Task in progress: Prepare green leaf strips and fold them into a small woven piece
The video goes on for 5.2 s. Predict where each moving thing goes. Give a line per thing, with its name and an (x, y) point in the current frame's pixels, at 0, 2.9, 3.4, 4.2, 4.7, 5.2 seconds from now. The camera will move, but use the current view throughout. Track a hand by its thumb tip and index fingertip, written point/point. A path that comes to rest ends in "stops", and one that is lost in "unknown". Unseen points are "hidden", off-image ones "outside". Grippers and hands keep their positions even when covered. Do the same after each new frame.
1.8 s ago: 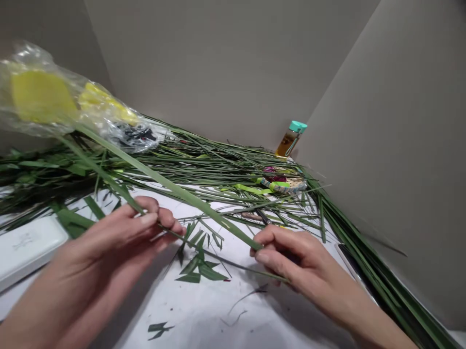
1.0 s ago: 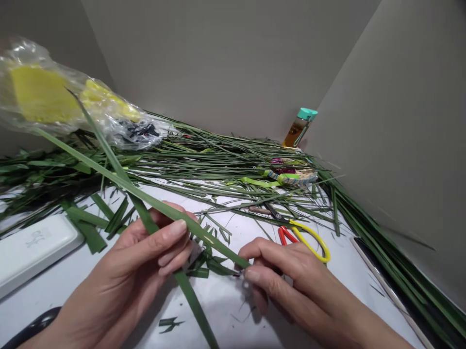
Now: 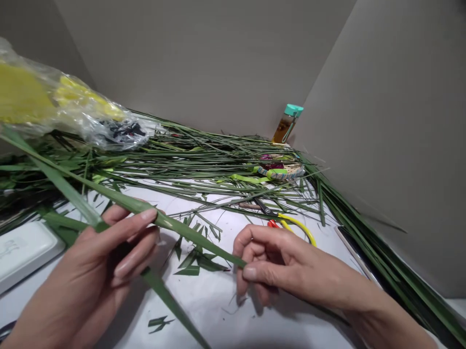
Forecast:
dark green leaf strip: (103, 229) hidden hidden (124, 251) (110, 243) (69, 236)
wide green leaf with a pale blemish: (166, 222) (109, 242) (150, 220) (189, 240) (183, 245) (176, 249)
right hand: (236, 268)/(241, 264) (287, 272)/(250, 264) (250, 262)/(243, 237) (217, 279)/(216, 238) (226, 311)/(221, 279) (235, 328)/(227, 305)

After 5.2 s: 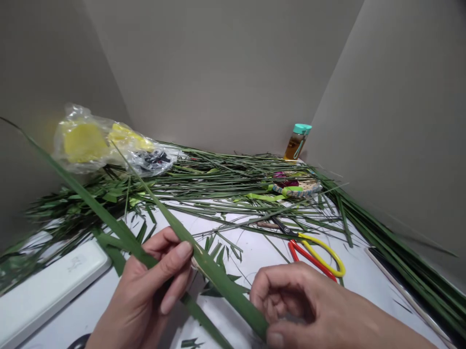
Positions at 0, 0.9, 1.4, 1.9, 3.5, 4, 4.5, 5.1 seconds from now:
dark green leaf strip: (138, 252) (143, 252) (148, 251) (152, 249) (115, 249) (112, 247) (55, 248) (141, 251)
wide green leaf with a pale blemish: (210, 267) (209, 263) (208, 263) (213, 259) (211, 260) (212, 268) (201, 246) (219, 180)
left hand: (198, 237)/(190, 255) (198, 238)/(195, 251) (199, 242)/(195, 235) (204, 246)/(195, 246) (177, 234)/(174, 228) (171, 224)/(158, 212) (136, 214)/(132, 237) (158, 218)/(175, 218)
right hand: outside/(258, 326) (265, 323)/(262, 317) (263, 316)/(262, 313) (262, 312)/(261, 309) (251, 313)/(257, 314) unknown

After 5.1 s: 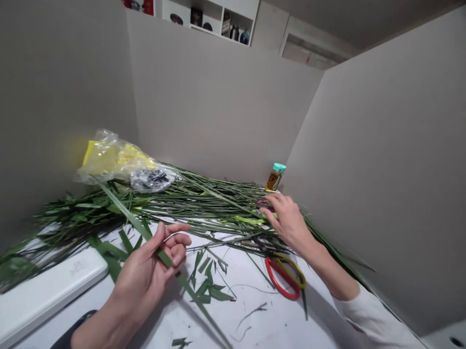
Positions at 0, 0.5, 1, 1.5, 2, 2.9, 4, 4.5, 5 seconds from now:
dark green leaf strip: (159, 251) (170, 249) (198, 250) (193, 242) (196, 271) (177, 255) (154, 250) (187, 252) (182, 246)
narrow green leaf strip: hidden hidden hidden hidden hidden (229, 219) (217, 262) (227, 260) (221, 249)
left hand: (172, 227)/(186, 227) (192, 233)/(205, 238) (195, 239)/(188, 238) (188, 230)/(177, 232) (218, 250)/(212, 262) (209, 244)/(207, 261) (193, 236)/(190, 244) (217, 240)/(212, 248) (217, 224)/(214, 239)
right hand: (260, 211)/(256, 208) (210, 286)/(213, 294) (239, 277)/(244, 290) (253, 271)/(257, 284) (252, 264)/(253, 279) (274, 220)/(270, 230) unknown

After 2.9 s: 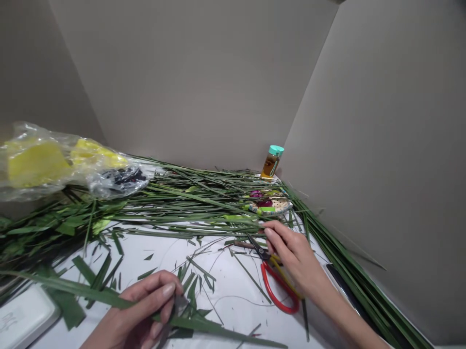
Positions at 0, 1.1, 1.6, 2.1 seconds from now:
dark green leaf strip: (130, 304) (94, 305) (138, 307) (126, 305)
narrow green leaf strip: (211, 229) (188, 307) (198, 309) (189, 295)
left hand: (178, 277)/(180, 296) (155, 271)/(153, 280) (182, 282)/(180, 287) (170, 275)/(175, 287)

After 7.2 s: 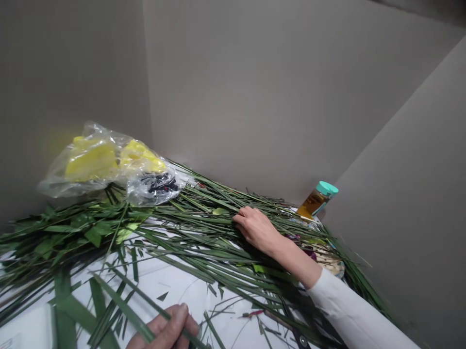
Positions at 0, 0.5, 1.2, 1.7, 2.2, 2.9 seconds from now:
dark green leaf strip: hidden hidden (185, 336) (175, 345) (175, 342) outside
narrow green leaf strip: hidden hidden (201, 314) (193, 327) (189, 321) (178, 340)
long green leaf strip: (229, 211) (232, 206) (207, 303) (198, 321) (195, 314) (188, 340)
right hand: (240, 224)/(237, 229) (248, 212)/(244, 217) (233, 305)/(229, 319) (208, 342)/(216, 344) (208, 326)/outside outside

